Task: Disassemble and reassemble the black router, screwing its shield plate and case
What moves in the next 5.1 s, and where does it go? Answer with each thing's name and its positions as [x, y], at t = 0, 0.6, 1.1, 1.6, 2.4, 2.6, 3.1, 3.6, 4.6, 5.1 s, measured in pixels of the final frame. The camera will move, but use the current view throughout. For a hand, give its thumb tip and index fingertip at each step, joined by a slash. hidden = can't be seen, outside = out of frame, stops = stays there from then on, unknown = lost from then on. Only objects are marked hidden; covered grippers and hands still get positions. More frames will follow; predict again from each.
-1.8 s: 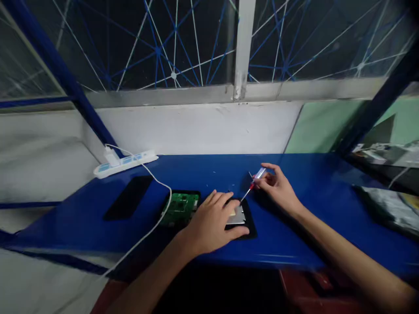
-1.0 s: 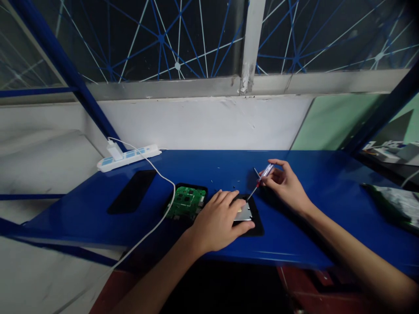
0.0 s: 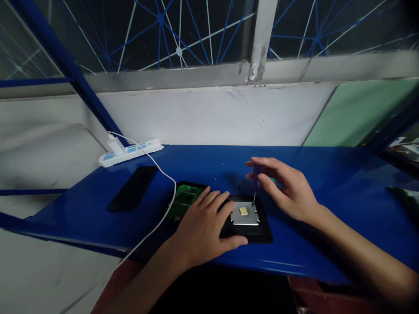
left hand: [246, 242]/[237, 207] [238, 248]/[231, 207] stops
right hand: [259, 179]/[251, 161] [261, 179]/[255, 161] [260, 181]/[256, 165] [264, 179]/[261, 153] [259, 179]/[260, 162] [265, 178]/[259, 157] [266, 175]/[264, 151] [273, 175]/[264, 152] [261, 178]/[261, 161] [263, 178]/[264, 155]

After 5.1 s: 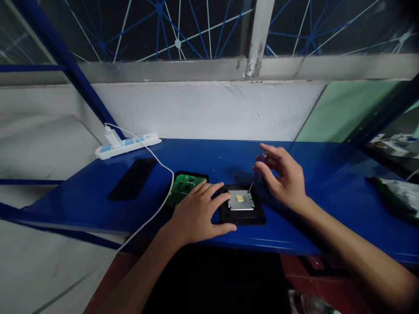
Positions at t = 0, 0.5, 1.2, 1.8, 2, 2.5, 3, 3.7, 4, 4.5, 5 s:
small screwdriver with clear purple and red handle: [257, 174] [258, 173] [257, 173] [257, 173] [263, 169] [253, 164] [260, 164] [258, 177] stops
left hand: [234, 229]/[230, 196] [234, 229]/[230, 196] [234, 227]/[230, 196] [233, 228]/[230, 197] [235, 228]/[230, 197] [235, 228]/[230, 197] [234, 227]/[231, 196] [257, 222]/[252, 202] [255, 222]/[250, 205] [256, 226]/[253, 208] [257, 226]/[254, 209]
right hand: [258, 165]/[260, 144] [267, 165]/[256, 148] [256, 166]/[254, 151] [256, 165]/[257, 151] [267, 159]/[268, 144] [255, 163]/[257, 154] [268, 153]/[270, 142] [257, 157]/[254, 153] stops

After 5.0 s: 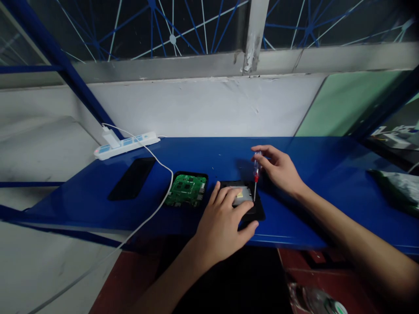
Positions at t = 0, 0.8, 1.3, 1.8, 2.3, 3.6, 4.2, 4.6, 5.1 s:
left hand: [257, 222]/[254, 206] [256, 222]/[250, 202] [256, 221]/[249, 198] [235, 227]/[230, 190] [237, 223]/[230, 191] stops
right hand: [254, 154]/[251, 150] [259, 163]/[255, 150] [261, 176]/[256, 159] [265, 172]/[255, 154] [272, 167]/[257, 154] [268, 171]/[255, 158] [266, 175]/[252, 161] [258, 175]/[255, 151] [267, 172]/[255, 154]

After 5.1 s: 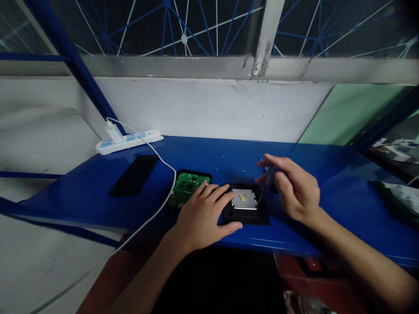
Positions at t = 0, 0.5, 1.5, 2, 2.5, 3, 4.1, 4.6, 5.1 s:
small screwdriver with clear purple and red handle: [266, 184] [266, 184] [265, 185] [267, 185] [267, 185] [266, 187] [268, 188] [268, 178] [225, 163]
right hand: [276, 177]/[266, 158] [274, 177]/[265, 163] [267, 177]/[265, 156] [281, 175]/[270, 155] [264, 180]/[264, 165] [265, 177]/[263, 165] [271, 176]/[265, 161] [270, 174]/[274, 148] [227, 163]/[223, 150]

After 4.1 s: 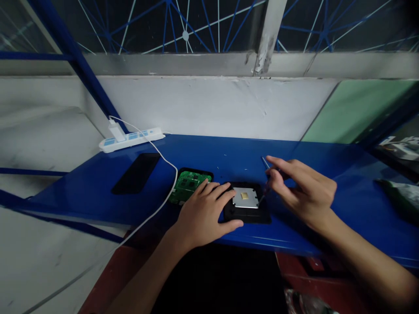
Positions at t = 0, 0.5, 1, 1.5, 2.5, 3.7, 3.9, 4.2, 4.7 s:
small screwdriver with clear purple and red handle: [270, 186] [270, 176] [226, 160] [227, 166] [252, 176] [253, 178] stops
right hand: [273, 173]/[266, 158] [272, 171]/[276, 145] [229, 161]/[225, 148] [231, 164]/[228, 149] [260, 166]/[259, 155] [262, 167]/[262, 156] [265, 168]/[267, 156] [262, 173]/[263, 159] [263, 175]/[265, 160]

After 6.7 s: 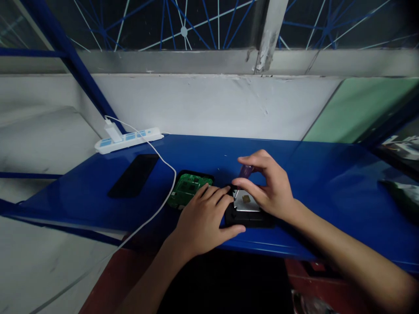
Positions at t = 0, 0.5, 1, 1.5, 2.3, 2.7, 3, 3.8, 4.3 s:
right hand: [237, 182]/[238, 162] [239, 178]/[237, 162] [253, 170]/[241, 151] [254, 171]/[242, 149] [250, 174]/[241, 148] [248, 175]/[239, 154] [244, 175]/[237, 155] [240, 177]/[234, 160] [242, 176]/[238, 152]

